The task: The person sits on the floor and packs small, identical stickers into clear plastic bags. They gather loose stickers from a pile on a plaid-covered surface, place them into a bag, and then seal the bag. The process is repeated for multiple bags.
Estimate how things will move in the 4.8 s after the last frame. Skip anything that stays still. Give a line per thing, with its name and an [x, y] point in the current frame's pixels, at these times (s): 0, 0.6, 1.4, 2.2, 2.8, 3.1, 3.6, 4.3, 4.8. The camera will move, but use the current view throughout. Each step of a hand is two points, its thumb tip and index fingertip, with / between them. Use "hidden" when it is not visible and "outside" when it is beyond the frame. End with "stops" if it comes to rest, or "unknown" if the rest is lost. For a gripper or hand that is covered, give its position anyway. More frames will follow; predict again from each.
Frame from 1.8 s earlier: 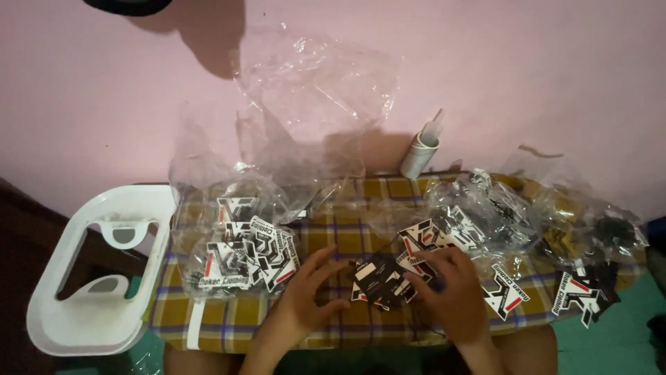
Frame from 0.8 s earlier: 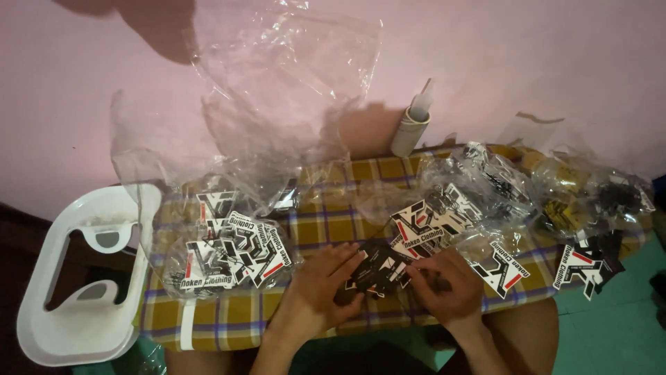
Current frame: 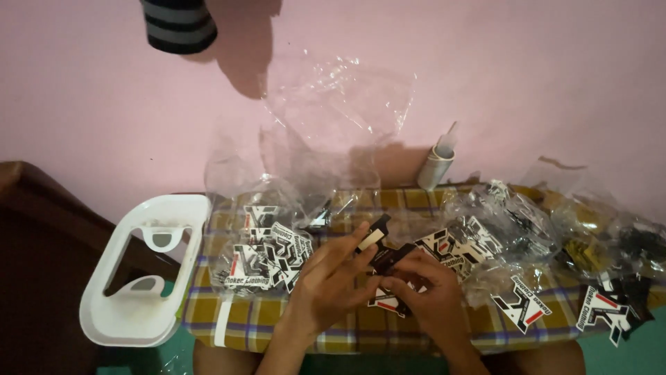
stack of X-shaped logo stickers: [383, 260] [391, 261] [373, 308] [359, 289] [356, 291] [358, 286] [359, 288] [362, 287] [363, 299]
X-shaped logo sticker: hidden hidden hidden [390, 296] [390, 296] [390, 291] [396, 250] [363, 280] hidden
left hand: [381, 274]/[372, 244] [388, 281]/[383, 247] [381, 311]/[388, 296] [359, 263]/[371, 266] [351, 268]/[365, 269] [350, 262]/[363, 259] [343, 263]/[360, 257] [362, 279]/[363, 253] [371, 292]/[359, 271]
right hand: [382, 280]/[385, 273] [389, 283]/[394, 242] [376, 298]/[376, 313] [403, 290]/[409, 284] [407, 313]/[391, 297] [408, 286]/[398, 272] [415, 254]/[422, 246] [372, 304]/[372, 287] [370, 297]/[361, 272]

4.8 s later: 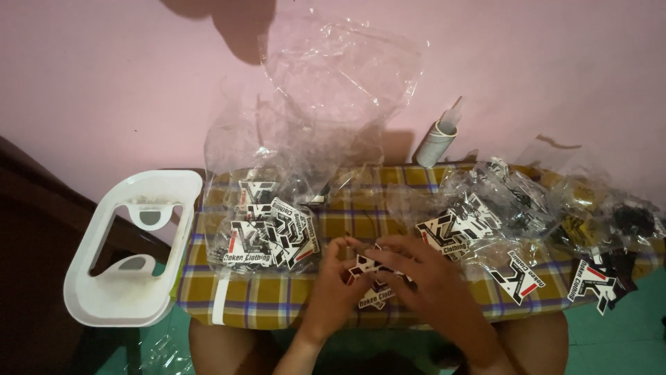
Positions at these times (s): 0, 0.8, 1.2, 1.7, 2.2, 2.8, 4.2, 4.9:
stack of X-shaped logo stickers: [369, 278] [365, 273] [359, 279] [365, 272] [367, 268] [367, 266] [368, 267] [361, 267]
left hand: [377, 271]/[364, 250] [370, 272]/[355, 255] [375, 277]/[351, 264] [371, 277]/[348, 263] [375, 268]/[360, 248] [374, 275]/[370, 251] [367, 270]/[373, 251] [368, 271]/[360, 239]
right hand: [377, 276]/[367, 251] [370, 285]/[369, 247] [371, 276]/[366, 252] [386, 275]/[380, 269] [372, 268]/[377, 259] [379, 269]/[384, 258] [387, 270]/[371, 265] [401, 262]/[401, 259]

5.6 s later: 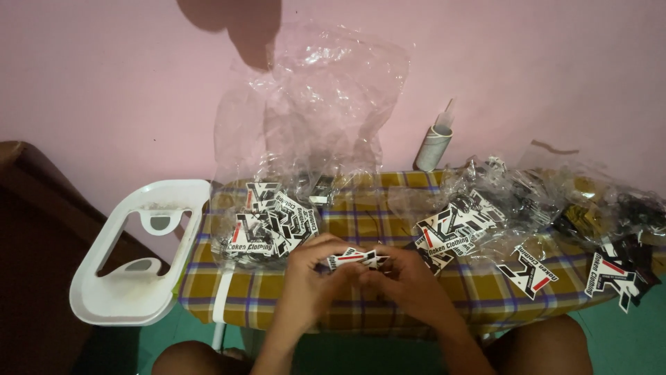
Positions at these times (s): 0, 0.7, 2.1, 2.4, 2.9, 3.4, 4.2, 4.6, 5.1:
stack of X-shaped logo stickers: [354, 259] [353, 252] [330, 247] [334, 250] [336, 248] [336, 250] [335, 251] [326, 248] [332, 246]
X-shaped logo sticker: hidden hidden hidden [417, 266] [418, 265] [418, 264] [424, 261] [438, 211] [447, 156]
X-shaped logo sticker: hidden hidden [386, 262] [386, 262] [386, 262] [386, 262] [386, 262] [414, 276] [362, 304]
left hand: [362, 267]/[364, 254] [356, 254]/[354, 248] [344, 249]/[328, 217] [345, 254]/[334, 222] [348, 250]/[341, 217] [348, 252]/[343, 217] [343, 254]/[340, 219] [338, 254]/[335, 215] [344, 248]/[341, 208]
right hand: [359, 273]/[353, 265] [361, 262]/[360, 258] [358, 286]/[348, 280] [415, 256]/[406, 243] [380, 272]/[378, 239] [424, 291]/[407, 255] [427, 245]/[420, 240] [454, 207]/[452, 200] [466, 151]/[466, 142]

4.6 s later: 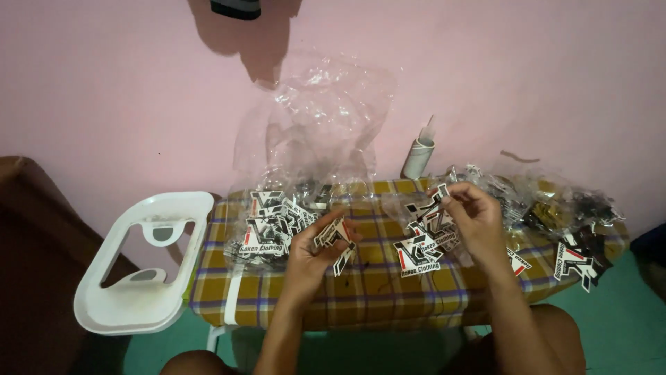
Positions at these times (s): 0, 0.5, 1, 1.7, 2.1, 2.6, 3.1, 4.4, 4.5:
X-shaped logo sticker: [430, 207] [435, 160] [413, 178] [351, 266] [338, 243] [342, 242] [345, 246] hidden hidden
X-shaped logo sticker: [418, 255] [374, 281] stops
left hand: [348, 245]/[342, 212] [352, 240]/[348, 205] [345, 237]/[346, 204] [344, 258]/[348, 223] [336, 243]/[346, 218] [336, 241]/[346, 219] [343, 247]/[345, 224] [353, 250]/[353, 222] [351, 248]/[347, 216]
right hand: [443, 203]/[441, 197] [450, 156]/[450, 148] [428, 165]/[425, 156] [350, 240]/[347, 222] [368, 250]/[374, 248] [371, 261]/[370, 247] [367, 263]/[368, 245] [339, 274]/[343, 244] [344, 274]/[334, 264]

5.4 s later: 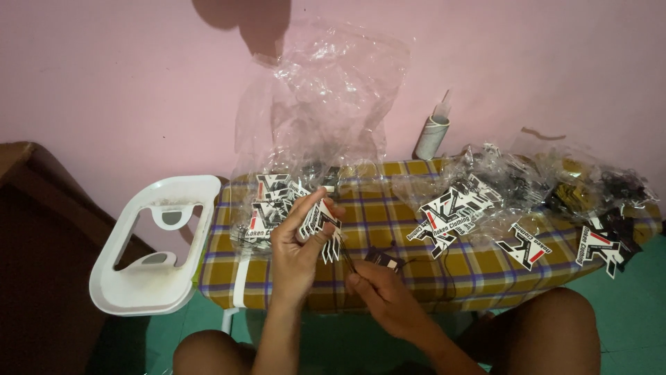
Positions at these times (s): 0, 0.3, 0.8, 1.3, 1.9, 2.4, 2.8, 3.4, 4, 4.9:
stack of X-shaped logo stickers: [322, 228] [330, 234] [339, 210] [339, 206] [348, 205] [346, 206] [371, 230] [381, 243] [371, 243] [385, 247]
X-shaped logo sticker: [383, 262] [383, 262] [383, 262] [376, 264] [388, 241] [428, 205] [411, 236] [420, 230] [435, 219] [394, 239]
left hand: [332, 224]/[322, 189] [347, 235]/[340, 197] [356, 212]/[355, 183] [352, 204]/[351, 176] [356, 201]/[350, 174] [355, 204]/[347, 179] [387, 229]/[390, 196] [398, 243]/[408, 214] [384, 253]/[399, 222] [396, 252]/[405, 194]
right hand: [351, 277]/[352, 295] [345, 293]/[348, 269] [402, 240]/[386, 234] [398, 285]/[388, 279] [386, 248]/[381, 242] [434, 190]/[423, 188] [407, 230]/[398, 220] [413, 222]/[416, 212] [431, 216]/[433, 207] [394, 234]/[397, 225]

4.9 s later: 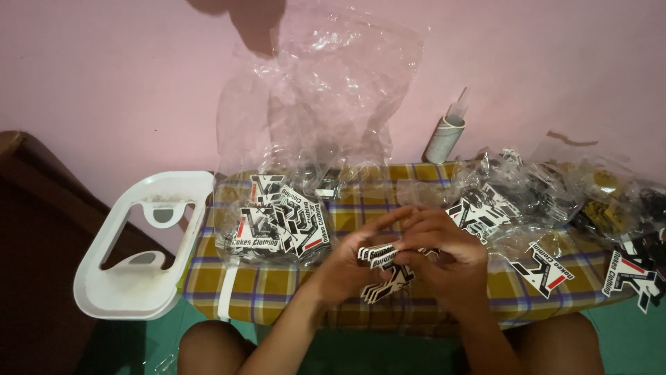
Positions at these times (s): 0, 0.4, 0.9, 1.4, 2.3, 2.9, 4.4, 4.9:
stack of X-shaped logo stickers: [383, 271] [379, 263] [373, 249] [373, 248] [369, 267] [359, 259] stops
left hand: [395, 278]/[409, 210] [394, 263]/[399, 204] [382, 251]/[386, 218] [377, 245]/[386, 216] [363, 280]/[373, 242] [359, 317]/[356, 304] [281, 274]/[214, 213] [242, 261]/[225, 201]
right hand: [394, 257]/[398, 247] [387, 245]/[386, 230] [358, 291]/[376, 213] [385, 250]/[375, 214] [389, 258]/[386, 258] [366, 247]/[378, 256] [362, 188]/[350, 160] [352, 82]/[344, 97]

